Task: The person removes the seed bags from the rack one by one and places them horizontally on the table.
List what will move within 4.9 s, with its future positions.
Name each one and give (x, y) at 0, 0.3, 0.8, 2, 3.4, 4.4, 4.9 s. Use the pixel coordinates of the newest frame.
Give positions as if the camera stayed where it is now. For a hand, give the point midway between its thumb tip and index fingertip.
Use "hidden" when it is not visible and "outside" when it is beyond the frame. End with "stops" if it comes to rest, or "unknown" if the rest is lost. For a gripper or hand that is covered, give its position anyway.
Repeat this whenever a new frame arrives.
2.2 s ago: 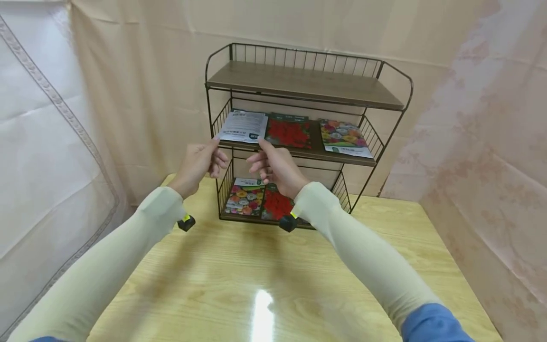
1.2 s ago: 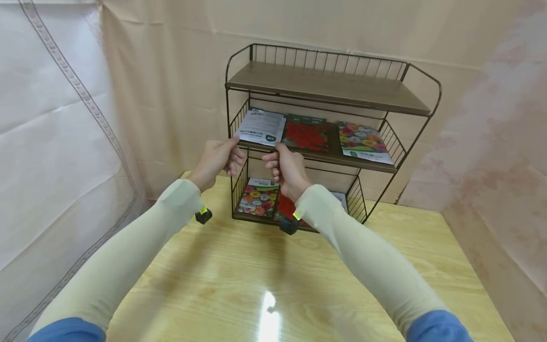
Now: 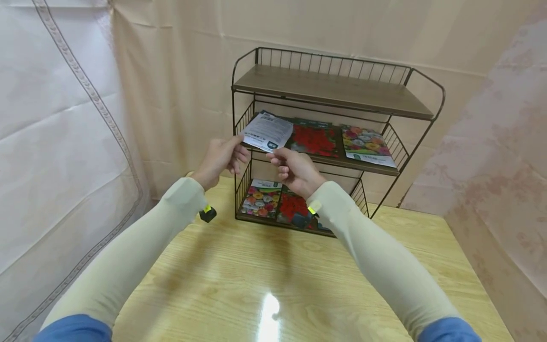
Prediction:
white printed seed packet: (268, 131) (264, 136) (265, 137) (259, 158) (248, 196) (238, 217) (228, 226)
left hand: (246, 146) (247, 148) (246, 153) (237, 183) (222, 223) (210, 241) (202, 251)
right hand: (272, 153) (276, 157) (279, 159) (272, 193) (257, 236) (243, 257) (234, 266)

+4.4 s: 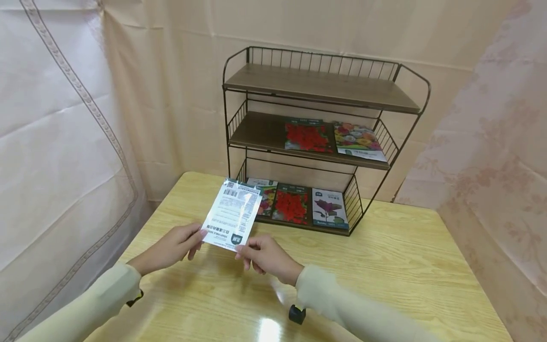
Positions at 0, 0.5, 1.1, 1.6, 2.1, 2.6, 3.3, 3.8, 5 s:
white printed seed packet: (232, 215) (220, 224) (216, 231) (210, 232) (210, 234) (204, 240) (193, 243) (192, 246) (185, 248)
left hand: (205, 240) (197, 250) (189, 256) (182, 259) (177, 261) (172, 263) (165, 267) (158, 268) (150, 272)
right hand: (238, 254) (230, 263) (222, 270) (213, 273) (208, 275) (201, 279) (194, 280) (187, 282) (186, 288)

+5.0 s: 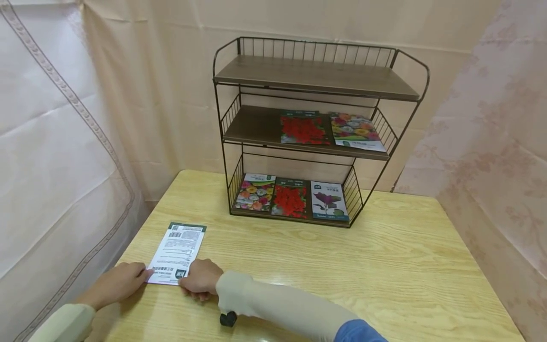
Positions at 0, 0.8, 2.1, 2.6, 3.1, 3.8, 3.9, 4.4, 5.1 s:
white printed seed packet: (176, 254) (187, 286) stops
left hand: (149, 274) (172, 254) (226, 212) (242, 200) (259, 185) (281, 154) (282, 151) stops
right hand: (186, 289) (193, 270) (246, 212) (273, 190) (298, 167) (327, 149) (327, 148) (323, 150) (323, 151)

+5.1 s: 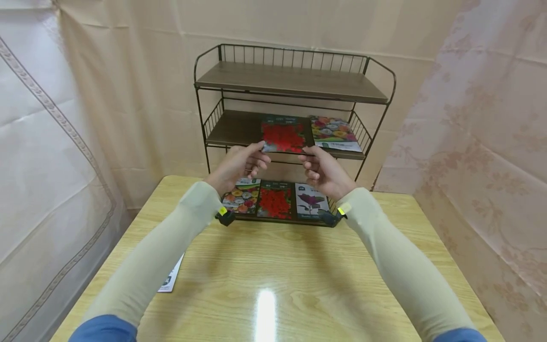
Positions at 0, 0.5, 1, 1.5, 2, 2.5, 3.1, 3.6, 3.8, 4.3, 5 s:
red flower seed packet: (283, 134) (283, 133) (284, 133) (281, 137) (275, 143) (267, 151) (258, 162) (249, 172) (246, 179) (235, 197) (229, 217)
left hand: (268, 153) (267, 156) (267, 155) (263, 163) (254, 173) (245, 186) (238, 198) (229, 212) (223, 219) (213, 239) (207, 253)
right hand: (303, 152) (299, 157) (299, 159) (297, 165) (291, 174) (286, 184) (278, 196) (269, 209) (266, 218) (256, 236) (244, 252)

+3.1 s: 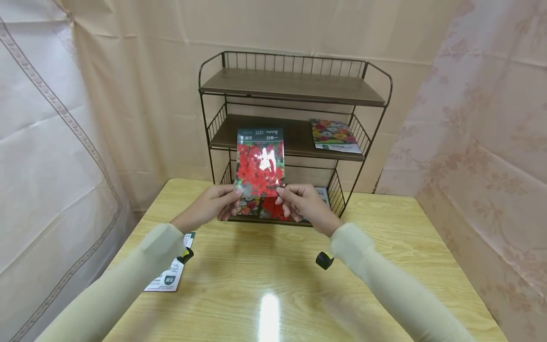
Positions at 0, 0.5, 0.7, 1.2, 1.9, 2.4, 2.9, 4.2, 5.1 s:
red flower seed packet: (260, 163) (251, 173) (248, 180) (237, 197) (232, 218) (227, 230) (221, 239) (213, 256) (209, 261)
left hand: (240, 199) (231, 212) (226, 219) (217, 238) (211, 252) (205, 264) (198, 271) (189, 285) (182, 291)
right hand: (279, 196) (271, 209) (268, 218) (258, 235) (246, 252) (240, 261) (233, 270) (224, 286) (218, 295)

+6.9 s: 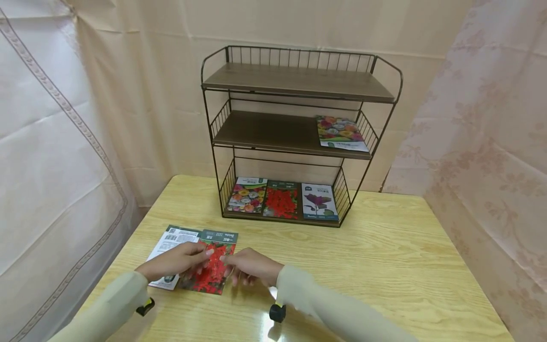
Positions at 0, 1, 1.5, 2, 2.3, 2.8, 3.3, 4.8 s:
left hand: (209, 259) (248, 229) (266, 207) (284, 187) (294, 176) (314, 164) (323, 160) (319, 162)
right hand: (225, 268) (252, 225) (274, 200) (306, 174) (325, 162) (348, 154) (357, 154) (352, 166)

